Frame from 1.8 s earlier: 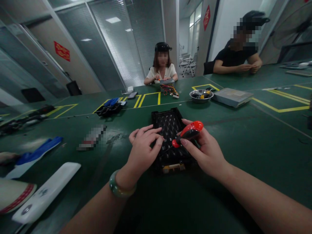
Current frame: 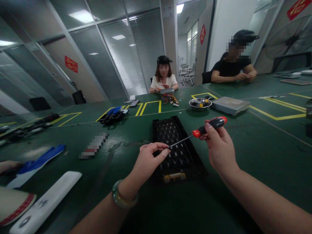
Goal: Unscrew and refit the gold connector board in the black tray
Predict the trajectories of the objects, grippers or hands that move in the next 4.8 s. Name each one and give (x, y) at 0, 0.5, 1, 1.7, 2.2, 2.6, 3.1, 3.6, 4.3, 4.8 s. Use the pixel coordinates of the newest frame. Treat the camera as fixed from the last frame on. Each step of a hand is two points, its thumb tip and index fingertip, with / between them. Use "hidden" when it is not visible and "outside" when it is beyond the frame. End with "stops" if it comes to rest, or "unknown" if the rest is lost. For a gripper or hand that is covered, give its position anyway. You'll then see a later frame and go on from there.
red and black screwdriver: (202, 131) (204, 130) (203, 129) (204, 129) (203, 132) (205, 134) (213, 134) (216, 138) (211, 140) (197, 138)
gold connector board: (175, 177) (175, 177) (175, 177) (175, 177) (175, 177) (182, 175) (183, 176) hidden hidden hidden
left hand: (167, 151)/(168, 149) (166, 150)/(167, 148) (167, 149)/(168, 147) (165, 149)/(166, 147) (170, 156)/(172, 152) (184, 171)/(187, 169) (186, 172)/(187, 170) stops
right hand: (206, 125)/(206, 122) (208, 124)/(208, 121) (208, 125)/(208, 121) (208, 125)/(209, 121) (204, 129)/(207, 122) (198, 137)/(202, 125) (206, 136)/(210, 125) (208, 142)/(212, 127) (204, 144)/(207, 128) (195, 147)/(205, 116)

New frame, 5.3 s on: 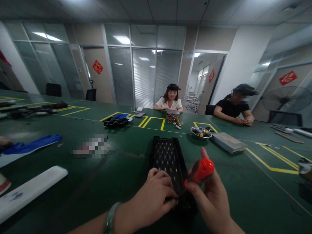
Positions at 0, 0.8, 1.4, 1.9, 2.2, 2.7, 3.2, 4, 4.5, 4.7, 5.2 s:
red and black screwdriver: (197, 171) (198, 175) (196, 172) (196, 172) (196, 171) (195, 169) (196, 171) (203, 170) (218, 167) (206, 159) (183, 163)
left hand: (179, 204)/(179, 203) (178, 205)/(177, 200) (179, 207)/(177, 201) (180, 207)/(177, 202) (179, 208)/(178, 201) (179, 206)/(178, 201) (179, 207)/(178, 202) (180, 207)/(179, 202) (183, 212)/(180, 200) (185, 209)/(181, 197) (181, 197)/(181, 199)

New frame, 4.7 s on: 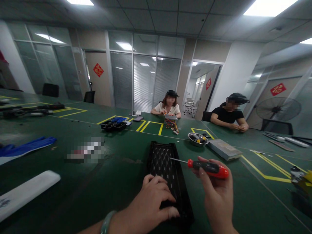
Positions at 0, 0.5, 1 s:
red and black screwdriver: (202, 166) (180, 169) (177, 173)
left hand: (181, 218)/(177, 205) (177, 206)/(178, 208) (175, 201)/(175, 208)
right hand: (202, 168)/(211, 163) (183, 176)/(174, 167) (182, 182)/(172, 171)

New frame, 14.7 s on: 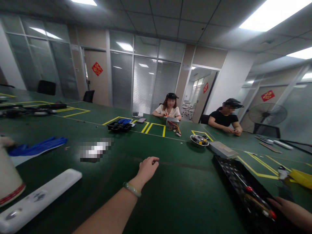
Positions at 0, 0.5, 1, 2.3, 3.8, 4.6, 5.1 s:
red and black screwdriver: hidden (226, 184) (174, 178) (175, 176) stops
black plastic tray: hidden (224, 179) (171, 177) stops
gold connector board: hidden (224, 189) (169, 184) (171, 184) (174, 178) (175, 179) (175, 181)
left hand: (157, 162)/(159, 160) (156, 160)/(158, 158) (155, 154)/(156, 153) (157, 157)/(159, 156) (170, 177)/(169, 176) (176, 188)/(176, 176) (178, 190)/(179, 179)

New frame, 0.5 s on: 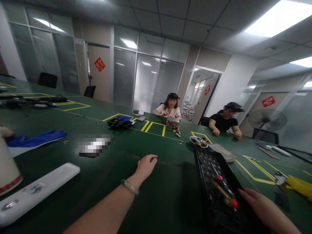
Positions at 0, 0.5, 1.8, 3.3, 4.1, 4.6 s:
red and black screwdriver: (224, 187) (172, 178) (173, 176) stops
black plastic tray: (222, 182) (169, 177) stops
gold connector board: (222, 192) (167, 183) (169, 184) (173, 178) (174, 179) (173, 181)
left hand: (156, 159)/(157, 157) (155, 153)/(156, 152) (156, 156)/(159, 155) (169, 177)/(168, 176) (174, 188)/(175, 176) (176, 190)/(178, 179)
right hand: (242, 192)/(240, 197) (186, 174)/(185, 184) (177, 190)/(174, 189) (180, 184)/(178, 173) (181, 185)/(179, 176) (182, 183)/(180, 181)

